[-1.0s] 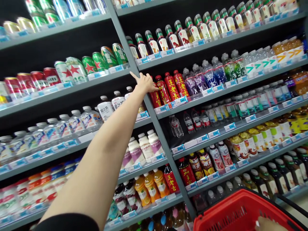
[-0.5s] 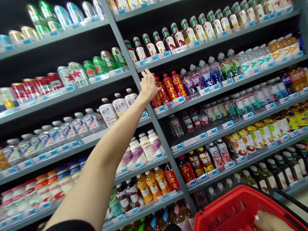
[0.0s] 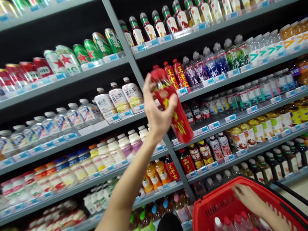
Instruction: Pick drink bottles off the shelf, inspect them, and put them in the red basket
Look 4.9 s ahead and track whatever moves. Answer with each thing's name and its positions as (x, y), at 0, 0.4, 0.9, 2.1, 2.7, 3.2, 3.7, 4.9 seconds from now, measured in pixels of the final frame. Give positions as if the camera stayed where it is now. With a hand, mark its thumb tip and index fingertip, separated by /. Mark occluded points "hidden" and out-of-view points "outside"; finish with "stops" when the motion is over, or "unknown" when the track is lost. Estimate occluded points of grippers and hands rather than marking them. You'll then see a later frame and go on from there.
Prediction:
red herbal tea bottle with yellow lettering: (172, 107) (221, 179) (219, 176) (216, 183) (216, 183) (216, 183) (217, 182) (214, 177)
left hand: (177, 97)/(150, 74) (219, 164)/(205, 147) (213, 168)/(206, 152) (213, 171)/(204, 157) (213, 170)/(204, 157) (212, 170)/(204, 157) (206, 166)/(203, 156) (206, 169)/(203, 158)

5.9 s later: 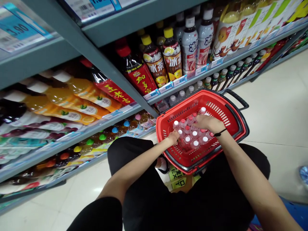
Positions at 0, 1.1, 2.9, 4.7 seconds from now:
red herbal tea bottle with yellow lettering: hidden hidden (167, 63) (171, 91)
right hand: (190, 126)/(195, 124) (196, 126)/(193, 127) (200, 92)/(184, 103) (194, 99)/(177, 101)

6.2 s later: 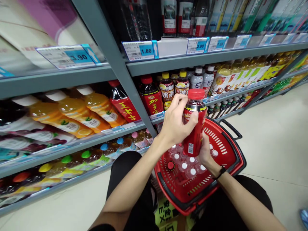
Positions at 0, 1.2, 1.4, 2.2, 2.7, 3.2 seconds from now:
red herbal tea bottle with yellow lettering: (194, 123) (197, 122) (199, 122) (177, 123) (180, 131) (179, 129)
left hand: (203, 110)/(197, 104) (191, 105)/(191, 94) (189, 103)/(190, 94) (182, 97)/(179, 98) (158, 91)/(186, 96) (163, 90)/(179, 88)

